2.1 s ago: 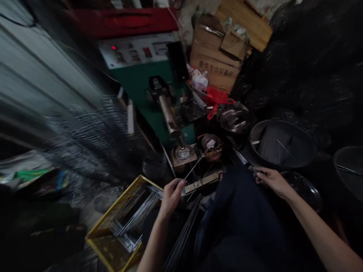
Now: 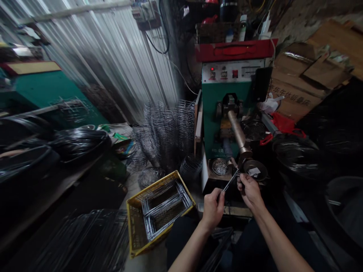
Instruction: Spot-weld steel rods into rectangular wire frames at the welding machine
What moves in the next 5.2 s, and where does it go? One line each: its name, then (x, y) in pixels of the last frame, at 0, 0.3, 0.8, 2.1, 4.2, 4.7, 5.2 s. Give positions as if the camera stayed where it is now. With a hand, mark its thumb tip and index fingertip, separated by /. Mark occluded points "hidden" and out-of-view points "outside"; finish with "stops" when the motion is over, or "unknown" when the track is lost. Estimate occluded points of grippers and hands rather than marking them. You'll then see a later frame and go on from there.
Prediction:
rectangular wire frame: (234, 177) (234, 177) (241, 168) (148, 205) hidden hidden hidden
rectangular wire frame: hidden hidden hidden hidden hidden (264, 263) (246, 244)
left hand: (223, 192)/(226, 197) (224, 191)/(226, 196) (227, 186)/(229, 191) (132, 215)/(136, 216) unknown
right hand: (239, 174)/(241, 178) (239, 173)/(241, 177) (245, 170)/(246, 178) outside (352, 223)/(355, 224) outside outside/(356, 251)

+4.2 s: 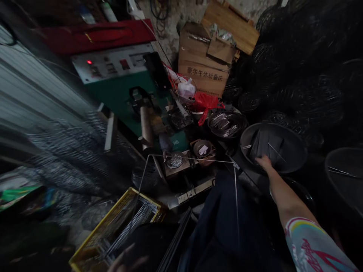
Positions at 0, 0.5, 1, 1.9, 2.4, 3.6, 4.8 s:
rectangular wire frame: hidden (194, 228) (181, 223) (188, 225) (188, 214) (183, 207) (151, 146)
straight steel rod: hidden hidden (219, 172) (170, 220) (181, 215) (180, 204) (148, 146)
right hand: (255, 156)/(257, 156) (254, 170)/(255, 165) (236, 208)/(229, 185) outside/(180, 253) (202, 266)/(187, 243) (203, 250)/(185, 236) (169, 158)/(168, 149)

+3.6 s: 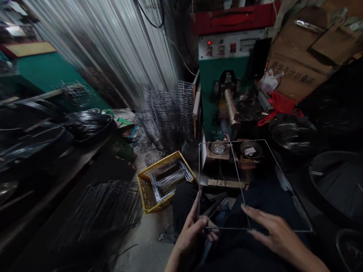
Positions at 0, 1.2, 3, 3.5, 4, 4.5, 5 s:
rectangular wire frame: (244, 185) (226, 124) (241, 158) (253, 166) (237, 166) (232, 151) (228, 148)
straight steel rod: (239, 181) (223, 123) (304, 159) (268, 175) hidden hidden hidden
left hand: (207, 218)/(198, 195) (206, 143)/(198, 135) unknown
right hand: (254, 229)/(242, 207) (236, 141)/(236, 133) (311, 200)/(305, 191) (353, 248)/(352, 248) (348, 217)/(347, 223) (235, 154)/(235, 159) (231, 150)/(232, 155)

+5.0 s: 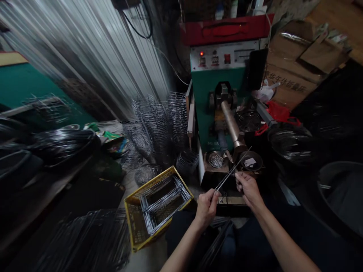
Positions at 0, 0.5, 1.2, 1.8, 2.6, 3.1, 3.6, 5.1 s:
rectangular wire frame: (231, 172) (232, 168) (230, 168) (235, 162) (219, 195) (142, 201) hidden hidden
left hand: (218, 193)/(221, 199) (219, 190)/(222, 195) (217, 186)/(221, 192) (220, 175)/(222, 182) (204, 202)/(200, 205) (127, 214)/(129, 211) (168, 263)/(165, 271) unknown
right hand: (235, 174)/(236, 179) (236, 170)/(238, 175) (235, 167)/(236, 172) (240, 163)/(241, 167) outside (237, 266)/(234, 263) (234, 260)/(232, 260) (343, 203)/(347, 204)

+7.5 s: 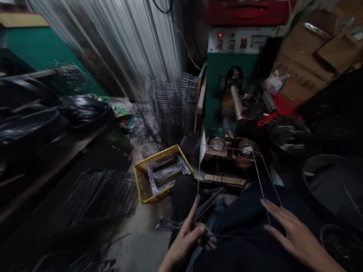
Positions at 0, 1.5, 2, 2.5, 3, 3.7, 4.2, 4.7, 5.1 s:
rectangular wire frame: (241, 193) (252, 192) (252, 193) (249, 189) (248, 185) (246, 182) (248, 178) (249, 180) (244, 166)
straight steel rod: (261, 187) (249, 190) (247, 190) (244, 188) (242, 185) (242, 180) (241, 175) (243, 182) (240, 164)
left hand: (204, 225)/(194, 201) (214, 222)/(205, 196) (214, 224)/(204, 196) (211, 221)/(202, 195) (210, 220)/(200, 195) (209, 215)/(198, 193) (210, 211)/(200, 189) (212, 210)/(201, 189) (214, 194)/(203, 175)
right hand: (268, 226)/(262, 202) (257, 235)/(250, 210) (256, 235)/(248, 210) (252, 232)/(244, 207) (252, 230)/(242, 205) (253, 224)/(243, 199) (252, 220)/(243, 197) (252, 220)/(243, 195) (247, 199)/(242, 179)

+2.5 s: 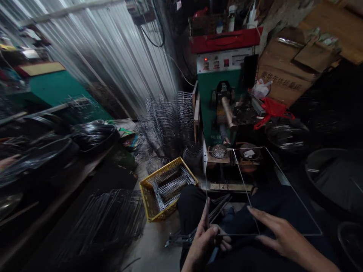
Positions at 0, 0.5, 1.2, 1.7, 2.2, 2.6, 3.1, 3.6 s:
rectangular wire frame: (251, 190) (249, 187) (247, 184) (248, 180) (250, 181) (243, 168) (227, 131) (224, 127)
straight steel rod: (246, 190) (244, 188) (243, 182) (242, 178) (244, 185) (239, 167) (221, 127) (219, 126)
left hand: (217, 226)/(207, 203) (216, 226)/(205, 203) (216, 221)/(204, 201) (216, 217)/(204, 197) (217, 216)/(206, 196) (217, 199)/(206, 183) (209, 149)/(199, 142) (208, 147)/(198, 142)
right hand: (261, 235)/(249, 209) (260, 232)/(247, 208) (259, 227)/(246, 202) (258, 222)/(246, 199) (257, 222)/(246, 198) (250, 201)/(243, 181) (235, 146)/(234, 137) (233, 142)/(232, 135)

